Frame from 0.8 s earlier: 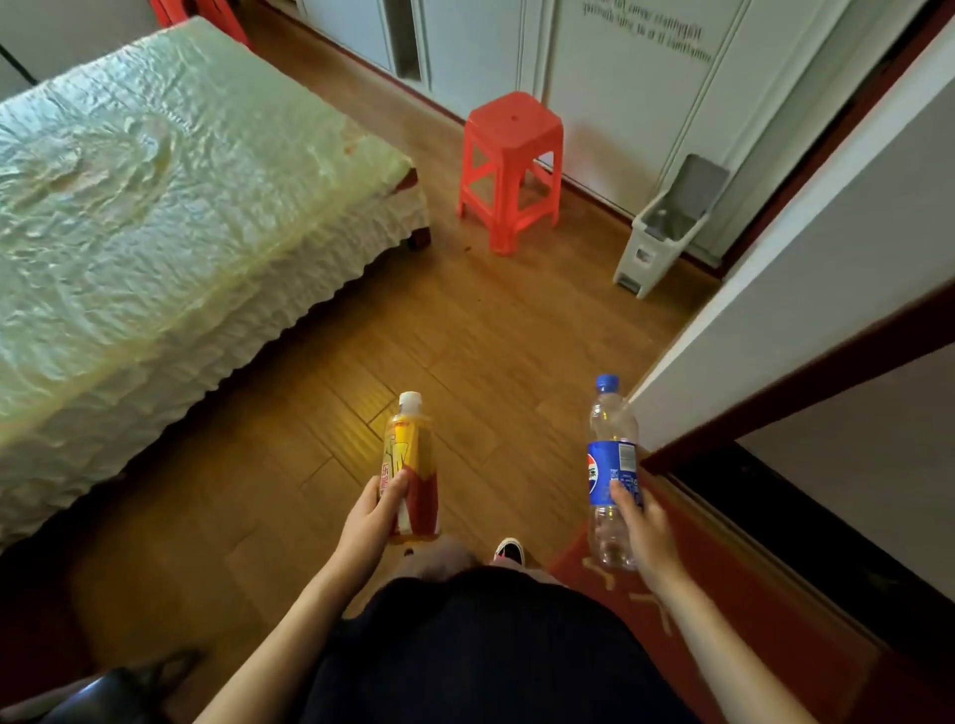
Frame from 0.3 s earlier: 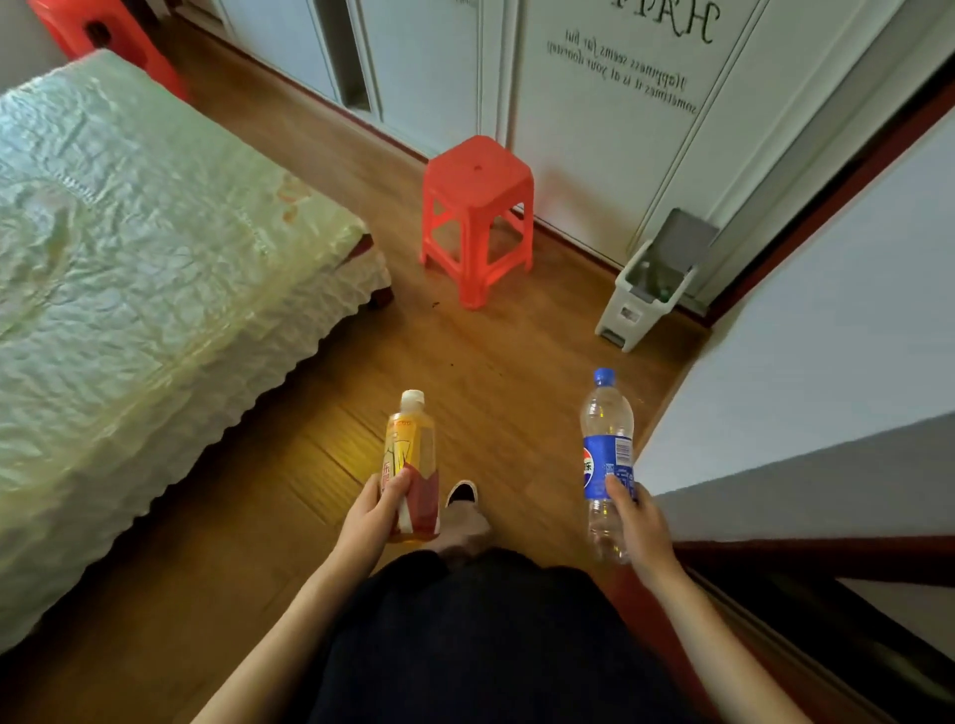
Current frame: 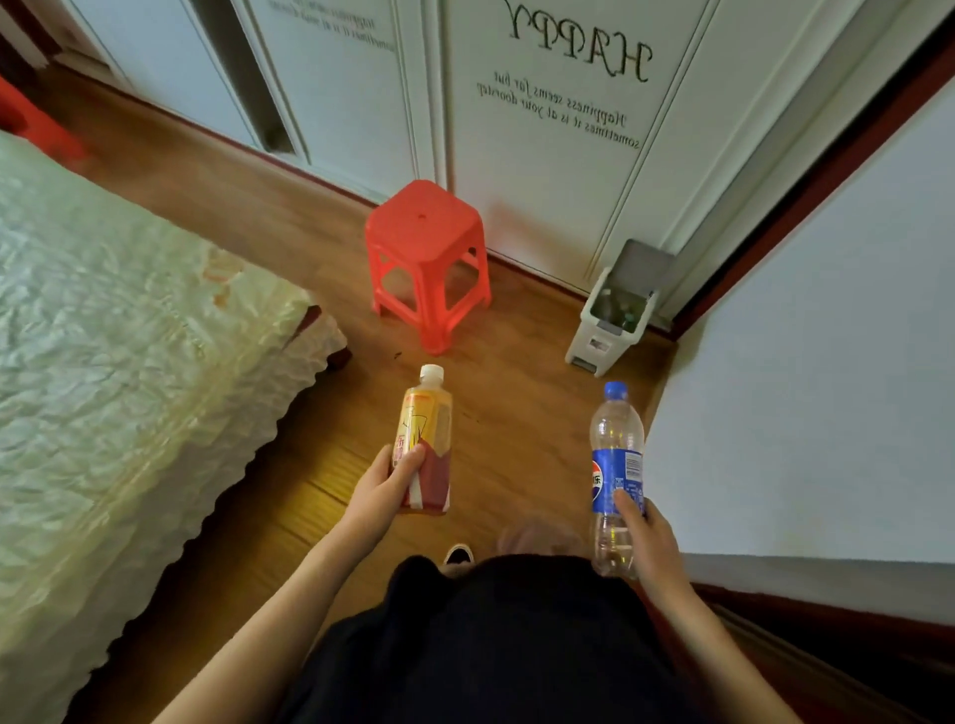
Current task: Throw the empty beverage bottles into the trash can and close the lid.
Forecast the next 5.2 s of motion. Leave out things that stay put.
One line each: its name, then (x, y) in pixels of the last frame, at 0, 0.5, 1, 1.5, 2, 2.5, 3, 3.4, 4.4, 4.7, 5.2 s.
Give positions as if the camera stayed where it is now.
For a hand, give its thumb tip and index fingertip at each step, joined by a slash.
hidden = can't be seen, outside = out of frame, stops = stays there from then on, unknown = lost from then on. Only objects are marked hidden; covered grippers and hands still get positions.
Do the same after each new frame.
yellow and red labeled tea bottle: (425, 442) (474, 239) (518, 121) (602, 104) (636, 244) (637, 288) (635, 294) (639, 276) stops
clear Pepsi bottle with blue label: (616, 479) (624, 315) (636, 219) (674, 217) (660, 308) (655, 321) (659, 316) (635, 304) (612, 305) stops
left hand: (424, 442)/(419, 440) (463, 268)/(459, 286) (500, 169)/(501, 177) (581, 154)/(576, 156) (618, 273)/(611, 270) (624, 313)/(618, 305) (621, 320)/(610, 321) (605, 281)/(602, 276) (596, 292)/(598, 279) stops
right hand: (614, 497)/(609, 496) (622, 311)/(623, 323) (628, 207)/(629, 228) (660, 207)/(659, 225) (648, 299)/(651, 313) (642, 321)/(649, 321) (645, 318)/(653, 314) (635, 293)/(628, 315) (612, 294)/(612, 312) stops

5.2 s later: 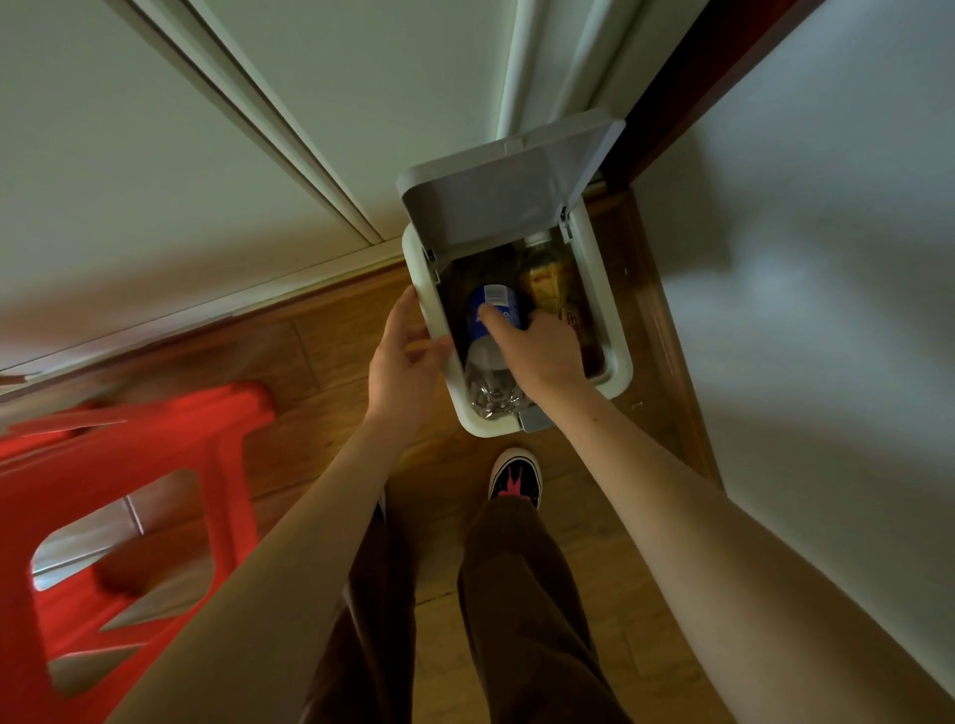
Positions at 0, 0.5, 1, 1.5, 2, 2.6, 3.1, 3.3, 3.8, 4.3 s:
gray trash can lid: (506, 187) (506, 187) (506, 187) (506, 187) (506, 187) (523, 282) (516, 305) stops
left hand: (443, 340)/(409, 287) (445, 342)/(414, 290) (444, 339)/(410, 288) (445, 339)/(413, 289) (445, 341)/(415, 290) (446, 345)/(413, 292) (446, 341)/(412, 290) (480, 358)/(415, 290) (492, 370)/(415, 293) (494, 371)/(419, 294)
right hand: (484, 307)/(504, 328) (488, 377)/(516, 324) (476, 386)/(499, 330) (503, 372)/(521, 322) (658, 118)/(666, 52) (603, 322)/(606, 306) (565, 378)/(578, 337) (565, 375)/(585, 317) (565, 373)/(589, 305) (563, 373)/(591, 301)

